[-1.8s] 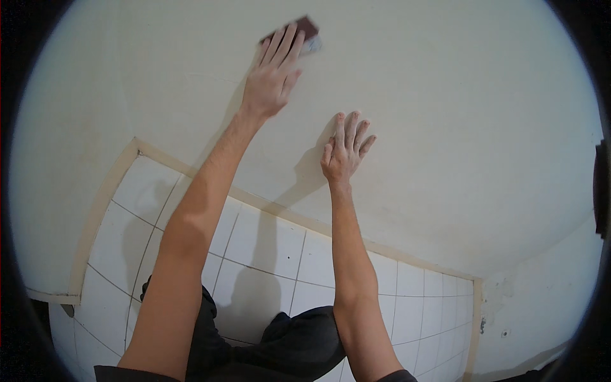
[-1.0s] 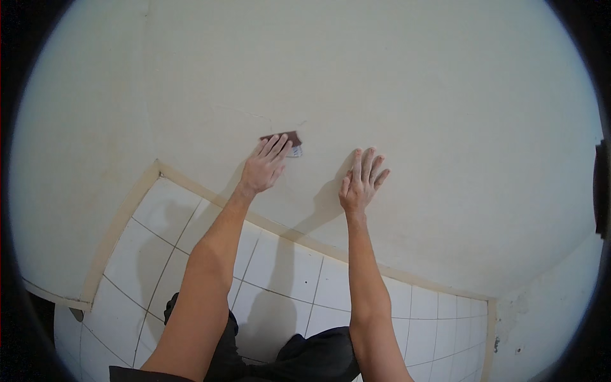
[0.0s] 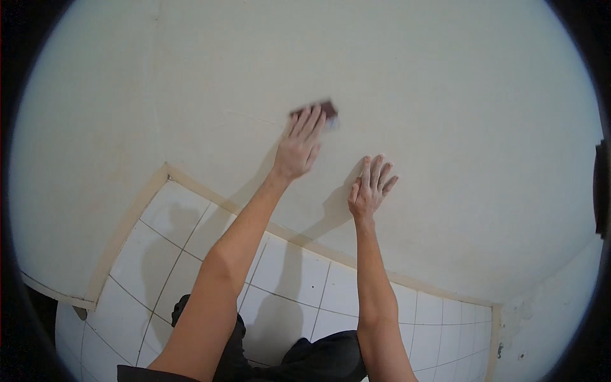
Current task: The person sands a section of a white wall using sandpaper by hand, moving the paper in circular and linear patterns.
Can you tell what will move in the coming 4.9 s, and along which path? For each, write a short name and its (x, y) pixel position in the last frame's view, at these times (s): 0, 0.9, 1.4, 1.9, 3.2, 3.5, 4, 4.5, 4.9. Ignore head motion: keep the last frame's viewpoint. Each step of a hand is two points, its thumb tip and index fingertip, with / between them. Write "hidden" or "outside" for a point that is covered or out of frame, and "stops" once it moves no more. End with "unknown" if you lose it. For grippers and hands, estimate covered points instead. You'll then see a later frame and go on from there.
folded maroon sandpaper: (316, 115) (345, 118) (345, 105) (290, 227) (323, 154) (346, 123) (350, 121) (294, 86) (322, 102)
left hand: (320, 143)/(325, 115) (311, 150)/(292, 113) (309, 153)/(290, 115) (321, 151)/(321, 122) (296, 122)/(312, 101) (322, 142)/(343, 127) (349, 149)/(371, 137) (294, 100)/(301, 87) (306, 115)/(327, 101)
right hand: (359, 181)/(369, 157) (330, 141)/(339, 117) (321, 138)/(338, 110) (318, 159)/(330, 134) (311, 173)/(318, 156) (339, 142)/(352, 123) (357, 159)/(374, 137) (352, 172)/(360, 149) unknown

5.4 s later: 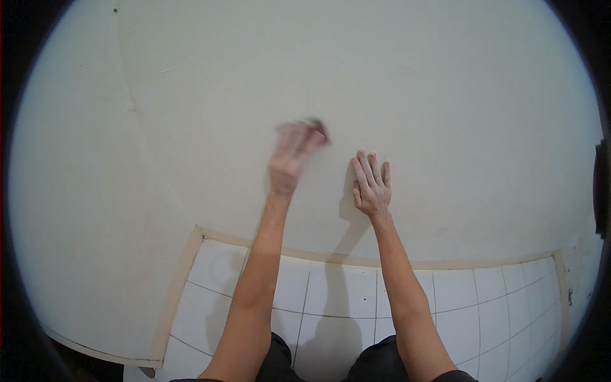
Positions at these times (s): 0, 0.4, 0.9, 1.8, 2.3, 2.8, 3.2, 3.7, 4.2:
folded maroon sandpaper: (307, 133) (300, 146) (259, 145) (299, 122) (255, 153) (259, 164) (253, 88) (264, 123) (263, 134)
left hand: (300, 151)/(309, 131) (296, 160)/(303, 142) (267, 164)/(269, 141) (286, 147)/(303, 121) (263, 174)/(259, 146) (262, 183)/(262, 158) (258, 122)/(258, 89) (258, 148)/(268, 120) (255, 158)/(268, 131)

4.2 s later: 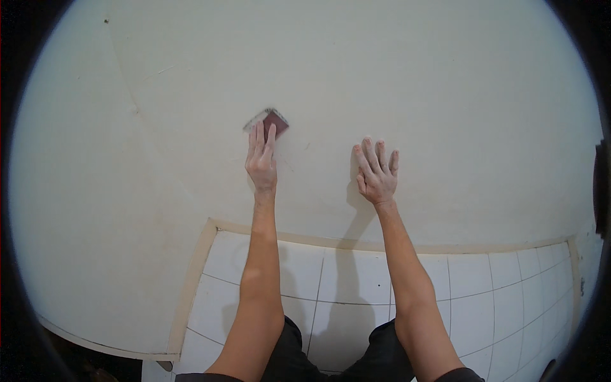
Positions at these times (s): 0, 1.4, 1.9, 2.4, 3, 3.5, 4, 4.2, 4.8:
folded maroon sandpaper: (268, 123) (274, 105) (280, 121) (272, 97) (287, 128) (288, 131) (257, 106) (264, 131) (275, 136)
left hand: (262, 147)/(273, 120) (269, 139)/(278, 107) (281, 139)/(283, 115) (275, 123)/(276, 95) (284, 146)/(289, 122) (287, 148)/(290, 126) (259, 127)/(264, 101) (263, 148)/(271, 122) (272, 155)/(278, 129)

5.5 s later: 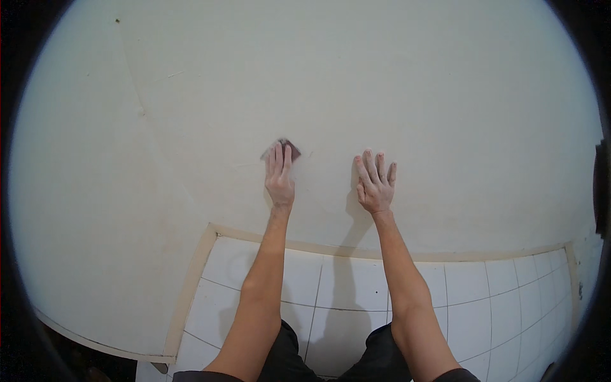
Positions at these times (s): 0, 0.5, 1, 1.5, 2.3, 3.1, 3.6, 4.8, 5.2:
folded maroon sandpaper: (282, 152) (282, 157) (288, 132) (279, 146) (281, 122) (281, 144) (282, 131) (281, 139) (282, 106)
left hand: (280, 168)/(286, 143) (279, 175)/(284, 151) (284, 151)/(292, 127) (273, 157)/(281, 134) (278, 151)/(284, 120) (281, 163)/(285, 136) (280, 155)/(286, 126) (278, 157)/(287, 133) (276, 135)/(287, 104)

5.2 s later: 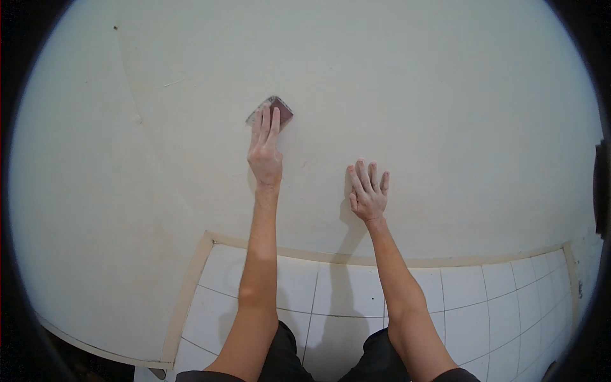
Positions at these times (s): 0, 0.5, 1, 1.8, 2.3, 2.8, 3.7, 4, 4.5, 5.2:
folded maroon sandpaper: (272, 114) (278, 125) (333, 126) (345, 116) (345, 115) (343, 114) (402, 80) (368, 109) (363, 103) (370, 160)
left hand: (266, 142)/(277, 111) (276, 152)/(284, 123) (332, 145)/(334, 126) (338, 118)/(336, 114) (327, 116)/(315, 93) (328, 121)/(326, 104) (311, 110)/(307, 92) (310, 126)/(307, 90) (317, 138)/(307, 89) (321, 156)/(309, 88)
right hand: (354, 188)/(350, 165) (352, 182)/(348, 159) (355, 146)/(344, 126) (351, 116)/(365, 96) (368, 112)/(372, 95) (361, 119)/(366, 101) (403, 112)/(405, 83) (373, 133)/(364, 105) (368, 132)/(360, 101) (371, 170)/(359, 149)

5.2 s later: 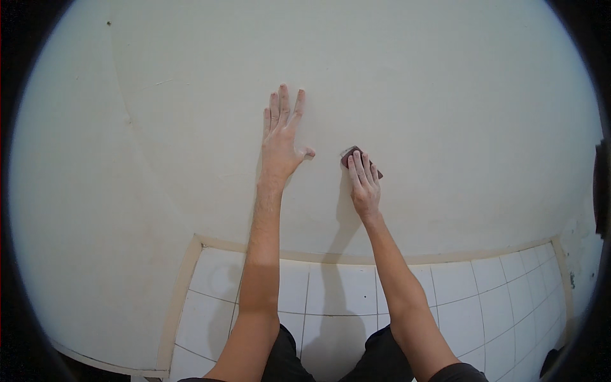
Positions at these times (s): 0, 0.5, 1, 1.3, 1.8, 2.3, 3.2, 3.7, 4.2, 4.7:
folded maroon sandpaper: (360, 162) (361, 161) (358, 170) (350, 124) (353, 119) (361, 123) (354, 108) (353, 104) (350, 100) (346, 110)
left hand: (312, 158)/(302, 91) (313, 155)/(301, 91) (314, 155)/(303, 94) (307, 154)/(294, 97) (310, 154)/(296, 102) (311, 150)/(299, 101) (308, 150)/(295, 103) stops
right hand: (360, 172)/(349, 152) (358, 168)/(352, 147) (346, 180)/(354, 157) (336, 150)/(346, 121) (339, 147)/(350, 118) (354, 157)/(360, 127) (336, 145)/(347, 115) (335, 142)/(348, 112) (336, 137)/(350, 106) (337, 147)/(347, 117)

